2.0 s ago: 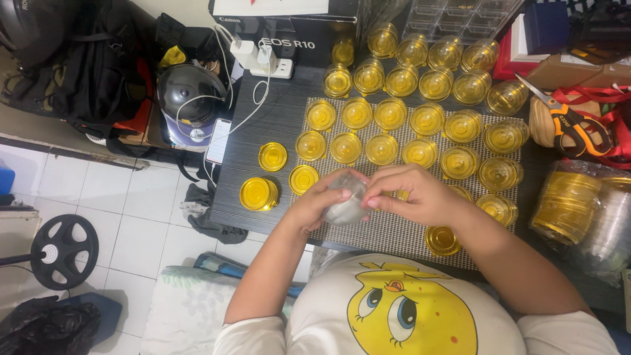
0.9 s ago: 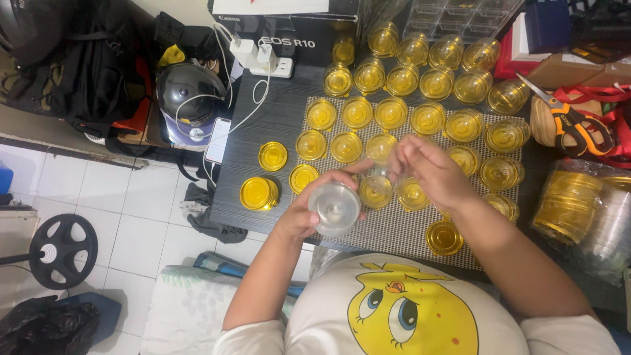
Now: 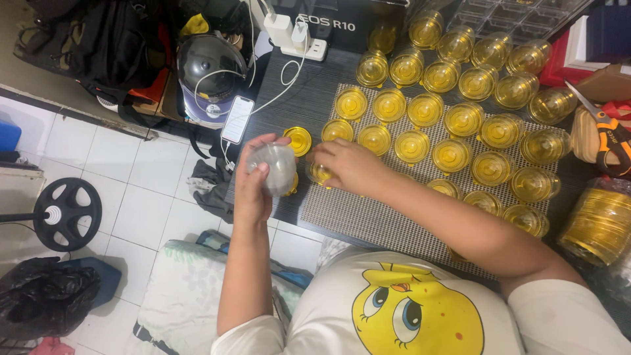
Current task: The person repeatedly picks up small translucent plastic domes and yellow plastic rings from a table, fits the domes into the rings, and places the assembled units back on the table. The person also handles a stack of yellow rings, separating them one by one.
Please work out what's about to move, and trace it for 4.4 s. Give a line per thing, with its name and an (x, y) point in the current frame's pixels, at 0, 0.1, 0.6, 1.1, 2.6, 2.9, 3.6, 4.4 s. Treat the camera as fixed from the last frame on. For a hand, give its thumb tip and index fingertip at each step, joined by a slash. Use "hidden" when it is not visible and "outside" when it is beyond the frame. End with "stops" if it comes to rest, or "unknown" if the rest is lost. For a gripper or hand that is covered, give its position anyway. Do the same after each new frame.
stack of clear plastic domes: (273, 169) (275, 170) (343, 203) (337, 205) (373, 189) (436, 206) (482, 217) (489, 228)
clear plastic dome: (320, 168) (326, 163) (361, 149) (365, 145) (328, 172) stops
left hand: (265, 165)/(271, 137) (265, 165)/(274, 137) (357, 230)/(345, 147) (350, 233)/(343, 152) (376, 195)/(381, 162) (448, 216)/(459, 189) (493, 244)/(500, 212) (480, 239)/(510, 219)
right hand: (326, 187)/(309, 156) (323, 177)/(315, 142) (376, 163)/(357, 126) (370, 168)/(361, 128) (404, 196)/(400, 188) (464, 230)/(457, 224) (510, 258)/(515, 250) (580, 247)/(569, 248)

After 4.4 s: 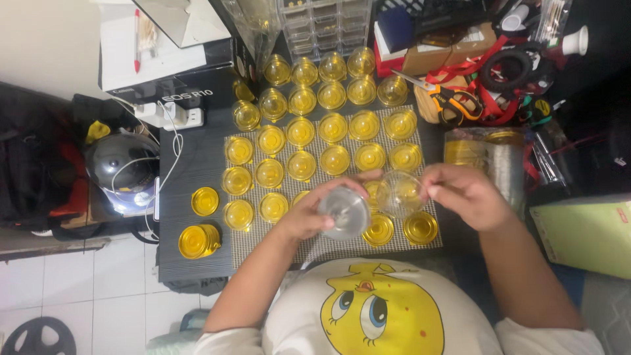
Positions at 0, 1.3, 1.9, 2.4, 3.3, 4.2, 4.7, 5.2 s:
stack of clear plastic domes: (344, 213) (354, 218) (363, 224) (362, 224) (337, 233) (346, 251) (343, 246) (340, 241)
clear plastic dome: (399, 193) (417, 235) stops
clear plastic dome: hidden hidden hidden hidden (387, 224) (378, 234) (380, 230) (375, 230)
left hand: (334, 226)/(362, 198) (361, 223)/(369, 196) (374, 219)/(380, 205) (369, 223)/(380, 207) (321, 247)/(361, 218) (338, 270)/(350, 239) (347, 248)/(362, 232) (438, 207)/(424, 169)
right hand: (434, 194)/(429, 198) (419, 258)/(412, 223) (390, 234)/(384, 231) (388, 237)/(382, 233) (408, 201)/(398, 207) (385, 257)/(369, 225) (385, 249)/(373, 223) (472, 190)/(528, 156)

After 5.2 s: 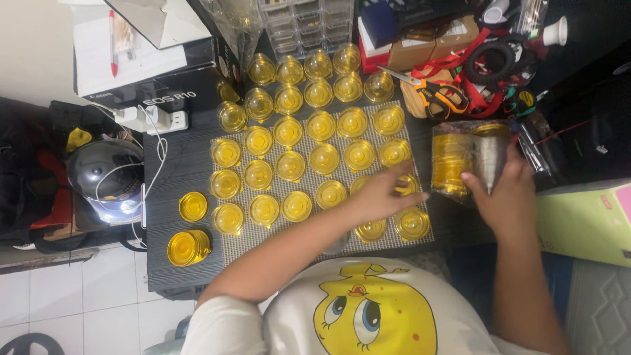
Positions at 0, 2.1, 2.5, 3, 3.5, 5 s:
stack of clear plastic domes: (337, 243) (337, 243) (337, 243) (337, 243) (321, 220) (423, 170)
yellow plastic ring base: (192, 206) (192, 206) (192, 206) (194, 196) (225, 205) (327, 224)
left hand: (429, 198)/(414, 159) (118, 64)/(85, 47) (168, 224)/(145, 205) (195, 213)/(186, 180) (233, 227)/(215, 186) (319, 246)/(331, 218)
right hand: (463, 178)/(518, 142) (162, 30)/outside (240, 207)/(226, 198) (258, 212)/(248, 200) (319, 233)/(284, 218) (382, 197)/(382, 185)

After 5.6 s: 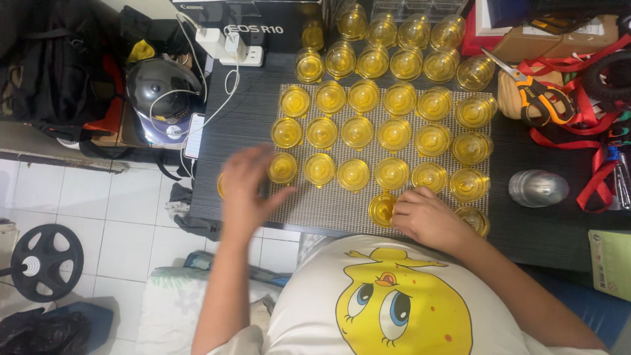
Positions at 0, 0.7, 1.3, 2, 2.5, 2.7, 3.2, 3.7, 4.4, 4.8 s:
yellow plastic ring base: (384, 209) (382, 213) (370, 215) stops
stack of yellow plastic ring bases: (223, 185) (227, 181) (356, 185) (354, 186) (356, 183) (359, 184) (357, 186) (367, 190) (341, 195) (311, 188)
yellow plastic ring base: hidden hidden hidden hidden hidden hidden hidden hidden (395, 166) (366, 186)
left hand: (294, 194)/(275, 159) (249, 190)/(213, 164) (368, 216)/(358, 157) (375, 212)/(367, 166) (380, 203)/(355, 158) (382, 204)/(356, 157) (381, 206)/(354, 153) (380, 210)/(376, 184) (335, 216)/(360, 173) (313, 203)/(328, 163)
right hand: (400, 232)/(396, 227) (398, 235)/(400, 231) (385, 211)/(381, 192) (382, 209)/(380, 190) (383, 193)/(389, 189) (388, 185)/(397, 184) (388, 187)/(392, 174) (397, 179)/(400, 166) (407, 178)/(416, 164) (381, 199)/(383, 190)

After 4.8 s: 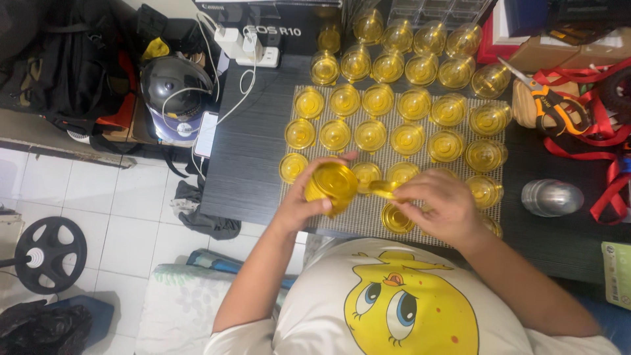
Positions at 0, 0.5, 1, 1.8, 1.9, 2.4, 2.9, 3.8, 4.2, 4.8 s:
stack of yellow plastic ring bases: (331, 187) (309, 179) (324, 178) (356, 188) (359, 189) (364, 193) (364, 194) (364, 184) (344, 193) (270, 184)
yellow plastic ring base: (385, 189) (362, 212) (358, 213) (357, 219) stops
yellow plastic ring base: hidden hidden hidden hidden hidden hidden hidden hidden (399, 150) (318, 208)
left hand: (329, 203)/(345, 164) (313, 194)/(316, 155) (332, 195)/(330, 156) (367, 207)/(366, 170) (372, 209)/(369, 174) (380, 216)/(373, 176) (381, 216)/(372, 175) (382, 198)/(360, 161) (355, 206)/(346, 153) (278, 190)/(261, 150)
right hand: (395, 203)/(398, 194) (375, 239)/(370, 234) (378, 240)/(368, 234) (383, 206)/(379, 189) (385, 210)/(381, 192) (390, 215)/(388, 200) (390, 209)/(388, 200) (395, 189)/(397, 189) (423, 155)/(428, 151) (338, 234)/(335, 228)

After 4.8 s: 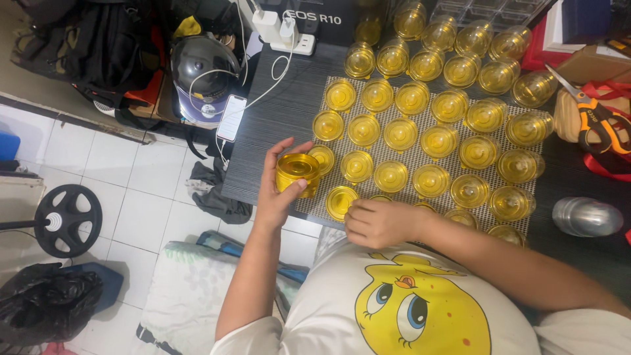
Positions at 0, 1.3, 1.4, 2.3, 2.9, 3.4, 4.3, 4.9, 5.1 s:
stack of yellow plastic ring bases: (298, 174) (353, 194) (353, 194) (357, 194) (360, 195) stops
left hand: (305, 181)/(292, 140) (369, 213)/(363, 160) (369, 214)/(363, 160) (370, 220)/(369, 158) (370, 219)/(372, 160) (375, 216)/(365, 155) (374, 217)/(375, 159) (365, 219)/(373, 153) (366, 218)/(369, 150)
right hand: (360, 230)/(358, 224) (376, 212)/(373, 196) (376, 212)/(374, 197) (378, 212)/(379, 202) (379, 214)/(381, 203) (382, 211)/(382, 201) (390, 209)/(386, 200) (385, 208)/(381, 202) (385, 208)/(381, 201)

